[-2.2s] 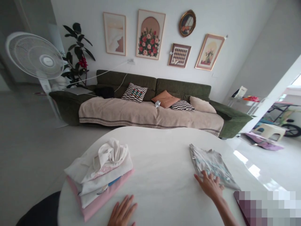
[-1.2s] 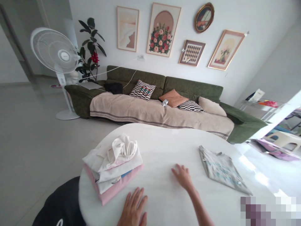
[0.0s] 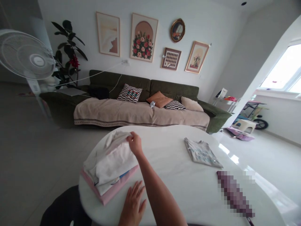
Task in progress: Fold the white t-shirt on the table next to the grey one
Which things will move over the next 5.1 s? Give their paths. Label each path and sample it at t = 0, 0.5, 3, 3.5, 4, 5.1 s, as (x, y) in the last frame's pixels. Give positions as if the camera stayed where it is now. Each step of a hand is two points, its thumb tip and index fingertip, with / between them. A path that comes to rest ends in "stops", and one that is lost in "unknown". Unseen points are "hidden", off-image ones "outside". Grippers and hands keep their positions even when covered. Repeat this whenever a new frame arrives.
white t-shirt with pink print: (114, 143) (168, 182) (166, 173) (167, 179) (172, 185) (193, 141)
left hand: (141, 200)/(146, 186) (143, 183)/(141, 173) outside/(164, 215) outside/(156, 220) (140, 223)/(144, 208) (133, 103)/(135, 100)
right hand: (132, 138)/(128, 137) (202, 193)/(197, 186) (219, 209)/(212, 199) (225, 203)/(222, 200) (237, 191)/(235, 188) outside

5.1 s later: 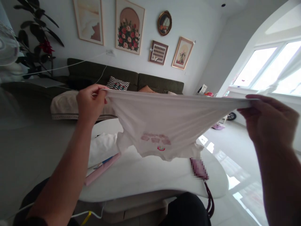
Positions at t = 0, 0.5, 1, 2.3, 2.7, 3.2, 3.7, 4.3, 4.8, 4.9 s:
white t-shirt with pink print: (160, 124) (153, 161) (152, 127) (149, 155) (146, 151) (145, 154) (146, 153) stops
left hand: (105, 92)/(108, 89) (121, 99)/(123, 99) (115, 122)/(112, 127) (146, 154)/(145, 147) (146, 154)/(143, 145) unknown

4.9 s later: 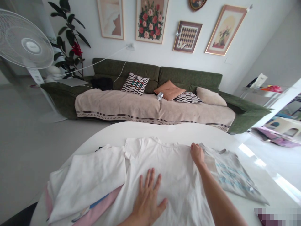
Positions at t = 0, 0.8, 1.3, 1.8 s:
white t-shirt with pink print: (164, 183) (165, 183) (162, 177) (165, 193)
right hand: (193, 148)/(191, 149) (161, 143)/(162, 138) (156, 137)/(153, 136) (180, 205)/(182, 188)

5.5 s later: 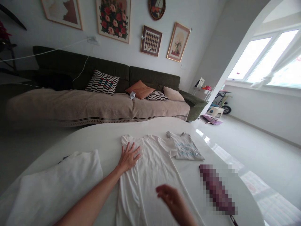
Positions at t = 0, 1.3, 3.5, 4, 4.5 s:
white t-shirt with pink print: (153, 179) (146, 173) (142, 180) (142, 177) (142, 192)
left hand: (139, 156)/(140, 148) (138, 155)/(138, 149) (158, 155)/(156, 146) (159, 148)/(154, 138) outside/(154, 214)
right hand: (158, 198)/(157, 190) (157, 143)/(157, 138) (154, 216)/(153, 197) unknown

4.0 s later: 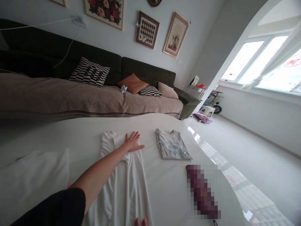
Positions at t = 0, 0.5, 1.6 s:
white t-shirt with pink print: (122, 179) (115, 200) outside
left hand: (144, 146)/(140, 135) outside outside

